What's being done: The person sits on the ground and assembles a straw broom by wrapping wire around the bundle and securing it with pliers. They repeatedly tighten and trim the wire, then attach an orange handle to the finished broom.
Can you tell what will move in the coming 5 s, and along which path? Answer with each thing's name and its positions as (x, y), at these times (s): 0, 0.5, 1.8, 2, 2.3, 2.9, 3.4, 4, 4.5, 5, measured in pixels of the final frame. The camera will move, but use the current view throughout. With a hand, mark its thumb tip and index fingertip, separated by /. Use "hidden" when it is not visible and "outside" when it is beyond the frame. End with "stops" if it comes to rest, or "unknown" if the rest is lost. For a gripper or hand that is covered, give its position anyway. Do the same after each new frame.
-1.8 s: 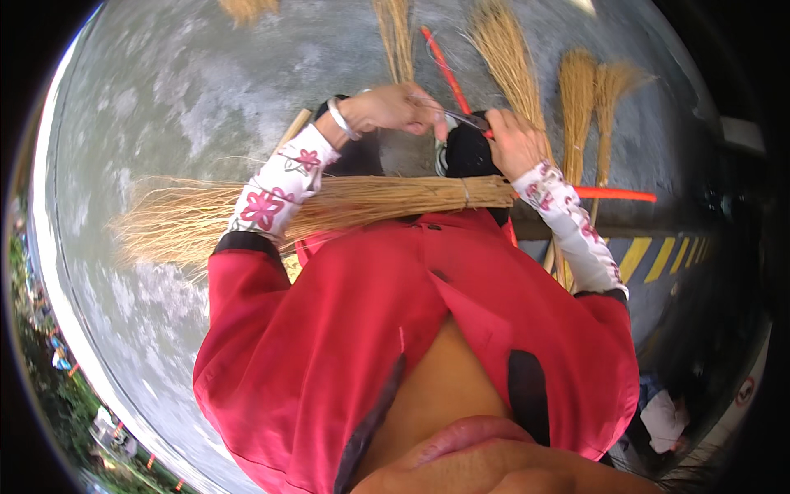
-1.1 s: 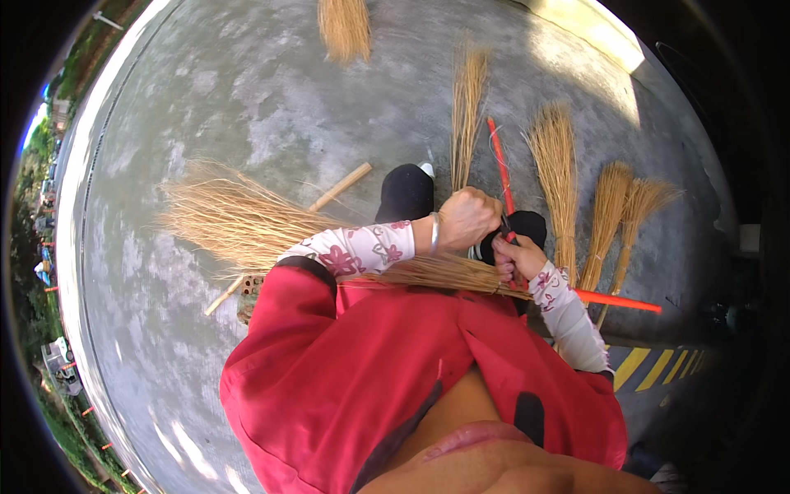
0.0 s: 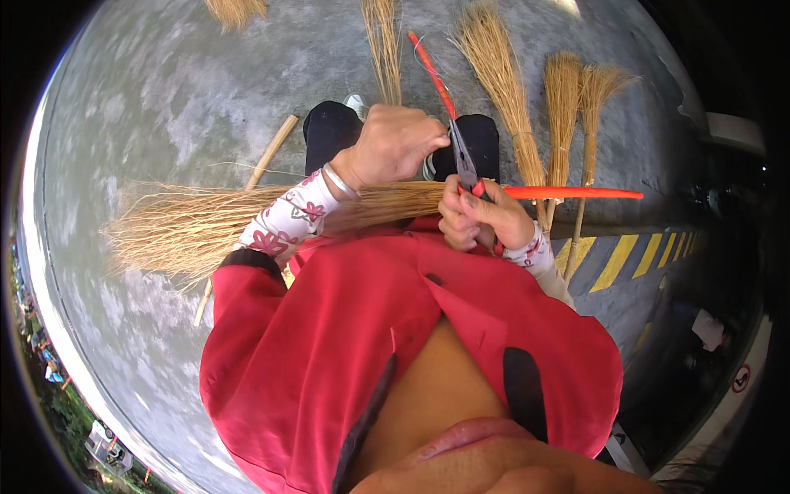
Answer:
red and black needle-nose pliers: (468, 175) (459, 144) (467, 146) (467, 147) (465, 144) (471, 137) (473, 133) (491, 158) (483, 149) (484, 151)
thin metal wire: (449, 126) (440, 106) (431, 122) (444, 118) (445, 121) (443, 115) (441, 106) (453, 140) (458, 118) (456, 116)
left hand: (448, 142)/(437, 141) (438, 114)/(430, 136) (439, 130)/(426, 142) (443, 121)/(437, 145) (445, 117)/(438, 152) (439, 112)/(428, 151) (440, 115)/(429, 147) (449, 154)/(437, 159) (450, 126)/(447, 132) (448, 123)/(446, 136)
right hand: (463, 196)/(465, 209) (446, 165)/(433, 163) (472, 152)/(479, 140) (453, 169)/(451, 159) (450, 157)/(447, 149) (459, 145)/(462, 133) (460, 143)/(470, 136) (487, 168)/(496, 157) (469, 167)/(469, 154) (472, 164)/(478, 155)

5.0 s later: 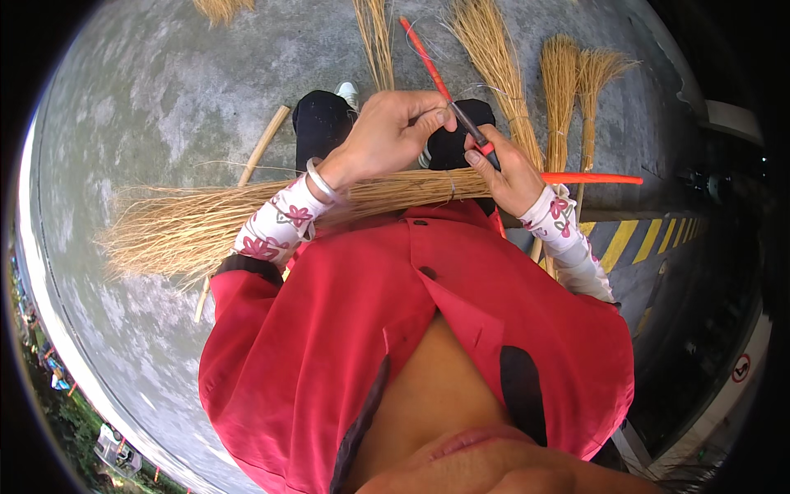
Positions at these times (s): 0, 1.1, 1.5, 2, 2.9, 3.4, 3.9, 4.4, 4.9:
red and black needle-nose pliers: (480, 141) (480, 129) (478, 131) (478, 141) (472, 139) (489, 117) (484, 90) (428, 118) (388, 109)
thin metal wire: (449, 106) (445, 110) (442, 108) (440, 113) (441, 109) (449, 110) (415, 45) (349, 48) (232, 71)
left hand: (441, 114)/(440, 127) (434, 118)/(429, 125) (432, 120)/(425, 128) (427, 126)/(425, 131) (437, 123)/(433, 127) (441, 109)/(441, 125) (393, 51)/(411, 67) (341, 51)/(365, 59) (237, 71)/(240, 74)
right hand: (467, 155)/(474, 145) (475, 142)/(482, 124) (473, 144)/(481, 128) (471, 151)/(480, 138) (463, 147)/(475, 140) (472, 124)/(477, 111) (460, 113)/(454, 110) (407, 122)/(401, 118) (373, 117)/(378, 106)

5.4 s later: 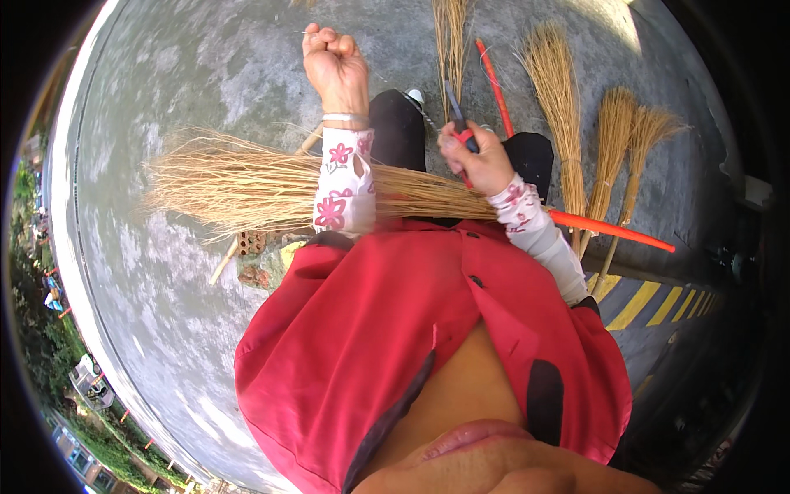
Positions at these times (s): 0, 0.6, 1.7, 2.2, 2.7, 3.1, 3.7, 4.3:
red and black needle-nose pliers: (462, 127) (506, 116) (522, 128) (508, 160) (517, 192) (531, 159) (536, 177) (556, 145)
thin metal wire: hidden hidden (492, 101) (489, 117) (494, 146) (507, 132) (523, 137) (519, 130)
left hand: (318, 31)/(309, 29) (469, 108)/(480, 102) (489, 98)/(493, 118) (486, 124)/(491, 127) (478, 154)/(490, 150) (507, 137)/(509, 159) (524, 146)/(508, 167) (524, 131)/(521, 159)
right hand: (441, 141)/(441, 140) (494, 126)/(497, 118) (523, 141)/(525, 118) (493, 170)/(498, 163) (504, 205)/(506, 204) (518, 166)/(526, 151) (524, 194)/(520, 195) (567, 152)/(562, 129)

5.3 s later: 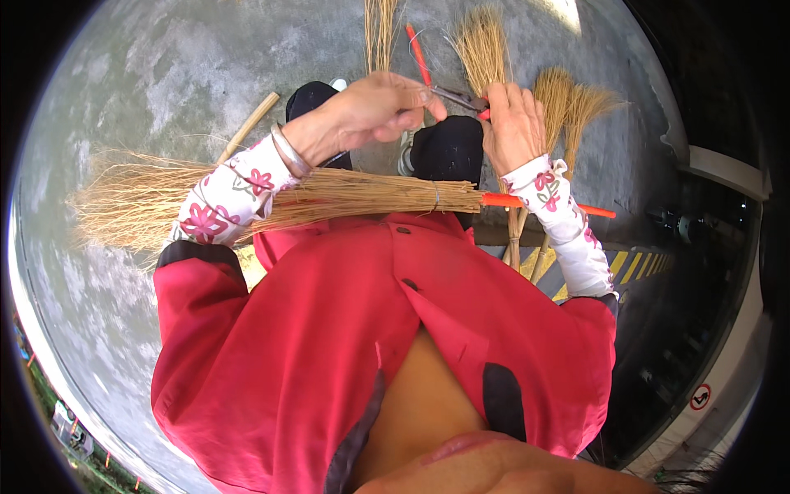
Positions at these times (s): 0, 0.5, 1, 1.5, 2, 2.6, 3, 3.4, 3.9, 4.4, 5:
red and black needle-nose pliers: (478, 106) (461, 145) (458, 134) (446, 165) (444, 158) (446, 162) (455, 135) (467, 137) (470, 146) (471, 179) (451, 181)
thin metal wire: (430, 90) (438, 107) (423, 107) (428, 122) (420, 120) (435, 150) (451, 107) (460, 125) (462, 125) (447, 130) (434, 141)
left hand: (430, 95)/(440, 117) (431, 113)/(429, 134) (417, 114)/(414, 132) (393, 130)/(408, 127) (392, 127)/(394, 128) (437, 161)/(397, 174) (443, 111)/(430, 119) (460, 129)/(422, 152) (457, 126)/(418, 155) (445, 146)/(418, 152) (424, 152)/(417, 148)
right hand: (484, 114)/(489, 102) (442, 157)/(442, 162) (451, 145)/(461, 137) (432, 180)/(439, 194) (427, 171)/(433, 180) (423, 169)/(422, 151) (427, 141)/(422, 140) (433, 135)/(441, 119) (444, 164)/(446, 157) (462, 190)/(473, 209) (436, 191)/(442, 204)

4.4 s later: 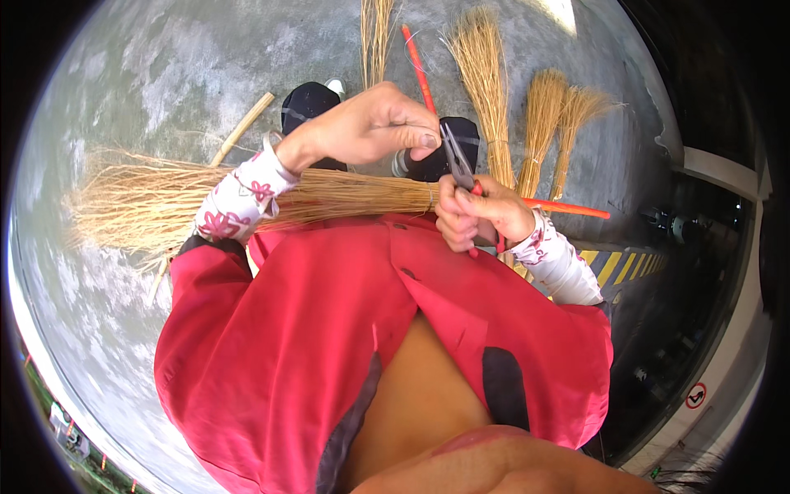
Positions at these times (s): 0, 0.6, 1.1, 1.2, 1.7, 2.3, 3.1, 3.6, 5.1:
red and black needle-nose pliers: (465, 180) (445, 182) (451, 158) (453, 162) (445, 184) (443, 180) (480, 236) hidden hidden
thin metal wire: (442, 132) (428, 142) (434, 127) (433, 129) (426, 143) (413, 152) (424, 121) (459, 143) (413, 160)
left hand: (439, 149)/(413, 154) (419, 154)/(412, 150) (421, 137)/(425, 141) (421, 142)/(426, 144) (400, 154)/(407, 150) (392, 157)/(401, 159) (421, 121)/(431, 125) (449, 149)/(450, 162) (386, 163)/(379, 151)
right hand: (456, 191)/(467, 210) (430, 193)/(436, 206) (432, 168)/(431, 171) (431, 170)/(432, 173) (433, 196)/(436, 208) (428, 191)/(437, 193) (465, 241)/(468, 237) (443, 278)/(447, 278) (448, 180)/(433, 167)

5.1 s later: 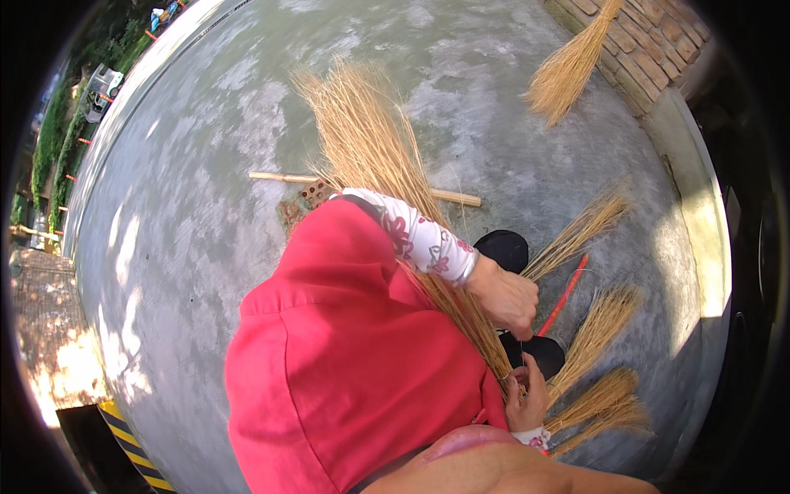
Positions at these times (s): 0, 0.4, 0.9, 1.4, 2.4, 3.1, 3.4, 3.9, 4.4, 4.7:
straw broom with orange handle: (430, 284) (430, 284) (430, 284) (430, 284) (474, 273) (480, 245) (486, 270) (486, 262) (496, 256) (495, 245)
thin metal wire: (521, 346) (524, 347) (510, 351) (504, 361) (487, 368) (491, 353) (492, 354) (495, 355) (497, 357) (502, 305)
left hand: (509, 332)/(513, 321) (514, 340)/(512, 327) (503, 337)/(500, 329) (501, 334)/(494, 325) (479, 297)/(497, 292) (476, 251)/(525, 251) (479, 255)/(512, 261) (473, 274)/(513, 254) (491, 263)/(534, 249) (501, 268)/(534, 262)
right hand: (521, 377)/(524, 361) (522, 373)/(520, 363) (513, 385)/(510, 379) (511, 394)/(506, 390) (477, 404)/(474, 397) (488, 373)/(478, 370) (482, 358)/(475, 353) (483, 352)/(477, 349) (489, 374)/(482, 371) (540, 302)/(512, 288)

